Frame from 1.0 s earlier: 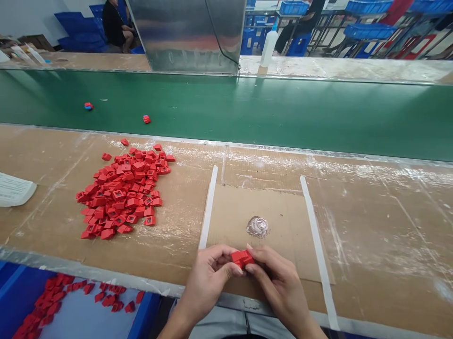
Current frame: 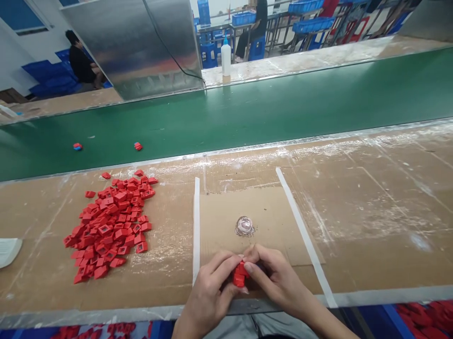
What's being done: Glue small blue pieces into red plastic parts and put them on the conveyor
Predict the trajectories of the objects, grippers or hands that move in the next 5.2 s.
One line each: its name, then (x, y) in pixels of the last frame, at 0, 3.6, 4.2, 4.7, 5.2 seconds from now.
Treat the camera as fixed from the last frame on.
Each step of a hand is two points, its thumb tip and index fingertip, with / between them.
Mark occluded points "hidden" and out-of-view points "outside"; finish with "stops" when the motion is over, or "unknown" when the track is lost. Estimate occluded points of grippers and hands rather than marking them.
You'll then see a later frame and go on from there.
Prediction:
red plastic part with blue tip: (138, 146) (248, 176) (246, 235) (204, 250) (173, 272)
left hand: (243, 282)/(250, 261) (206, 258)/(212, 238) (202, 262)/(206, 245) (203, 262)/(205, 246) (204, 269)/(208, 252)
right hand: (246, 263)/(250, 274) (266, 159)/(257, 173) (289, 216)/(276, 208) (266, 223)/(260, 211) (251, 228)/(247, 224)

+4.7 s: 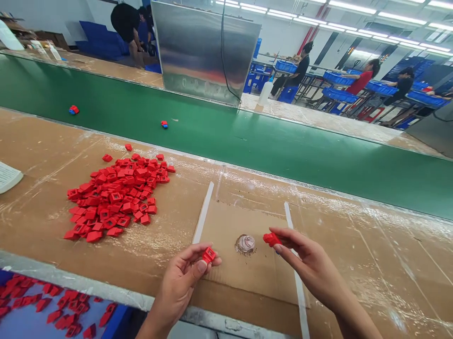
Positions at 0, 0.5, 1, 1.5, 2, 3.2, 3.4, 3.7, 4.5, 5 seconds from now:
red plastic part with blue tip: (272, 239) (260, 242) (256, 244) (256, 247) (255, 247) (262, 242) (250, 263) (233, 268) (229, 273) (226, 276)
small red plastic cap: (209, 255) (210, 260) (209, 261) (209, 262) (210, 263) (216, 270) (217, 274) (216, 271) (216, 274) (216, 275)
left hand: (207, 260)/(209, 245) (208, 266)/(212, 252) (206, 265)/(212, 253) (206, 267)/(212, 253) (209, 269)/(213, 254) (216, 278)/(220, 261) (217, 281)/(223, 266) (217, 279)/(223, 265) (219, 280)/(225, 266) (220, 277)/(228, 265)
right hand: (276, 245)/(269, 232) (262, 245)/(255, 239) (257, 247)/(252, 241) (257, 251)/(254, 248) (257, 249)/(253, 246) (263, 247)/(259, 237) (253, 269)/(248, 256) (235, 277)/(231, 261) (230, 282)/(228, 265) (228, 283)/(222, 272)

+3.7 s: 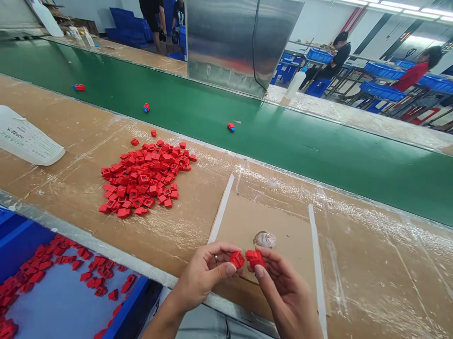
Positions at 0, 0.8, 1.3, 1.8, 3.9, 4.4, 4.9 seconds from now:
red plastic part with blue tip: (255, 259) (250, 264) (247, 266) (248, 268) hidden hidden hidden
red plastic part with blue tip: (231, 127) (231, 127) (231, 127) (231, 127) (231, 127) (293, 120) (356, 222)
right hand: (258, 268)/(253, 252) (252, 272)/(248, 256) (249, 273)/(243, 261) (248, 273)/(240, 264) (302, 160)/(302, 159) (278, 149)/(279, 146) (311, 226)/(303, 219)

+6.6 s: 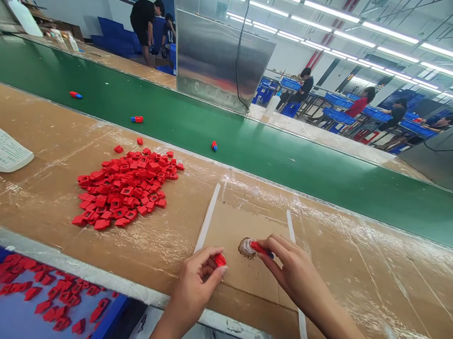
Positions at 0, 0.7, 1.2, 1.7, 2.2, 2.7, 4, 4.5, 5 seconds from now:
red plastic part with blue tip: (260, 248) (277, 242) (245, 275) (242, 277) (239, 277) (246, 276) hidden hidden hidden
red plastic part with blue tip: (214, 145) (214, 145) (214, 145) (214, 145) (214, 145) (214, 145) (214, 145) (214, 145) (278, 149)
small red plastic cap: (219, 260) (225, 267) (229, 274) (228, 276) (227, 277) (232, 274) hidden hidden hidden
small red plastic cap: hidden hidden hidden hidden hidden hidden hidden (175, 213) (167, 230)
left hand: (225, 266)/(227, 253) (228, 278)/(229, 257) (233, 285)/(235, 265) (233, 286)/(237, 267) (231, 282)/(239, 272) (236, 283)/(238, 263) (159, 200)/(156, 195) (176, 213)/(175, 214) (174, 232)/(177, 223)
right hand: (260, 249)/(259, 253) (279, 247)/(274, 234) (245, 280)/(240, 264) (242, 282)/(236, 267) (239, 283)/(231, 273) (244, 286)/(242, 271) unknown

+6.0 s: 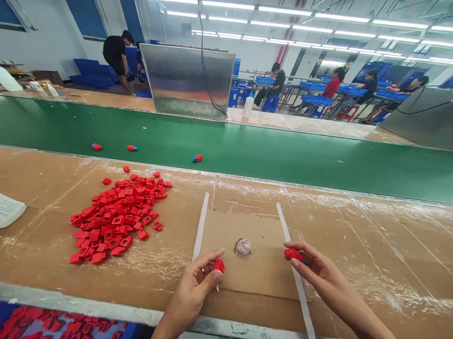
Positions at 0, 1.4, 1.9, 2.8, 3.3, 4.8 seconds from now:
red plastic part with blue tip: (292, 254) (241, 249) (238, 249) (229, 277) (225, 281) hidden
small red plastic cap: (219, 266) (218, 277) (217, 277) (218, 280) (218, 281) hidden
left hand: (221, 271)/(224, 252) (222, 284)/(226, 268) (222, 285)/(225, 268) (222, 289)/(223, 272) (221, 290)/(222, 274) (161, 232)/(164, 227)
right hand: (292, 258)/(284, 248) (253, 250)/(250, 249) (250, 252)/(250, 251) (236, 284)/(232, 270) (234, 289)/(230, 273) unknown

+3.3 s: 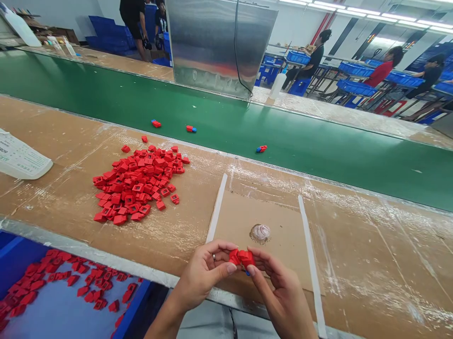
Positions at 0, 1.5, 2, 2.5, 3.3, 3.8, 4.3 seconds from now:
red plastic part with blue tip: (261, 149) (261, 149) (261, 149) (285, 137) (366, 241) (303, 232) (278, 229)
small red plastic cap: (175, 199) (175, 195) (180, 203) (185, 211) (201, 239) (231, 246) (237, 257)
left hand: (239, 266)/(239, 251) (178, 203)/(180, 198) unknown

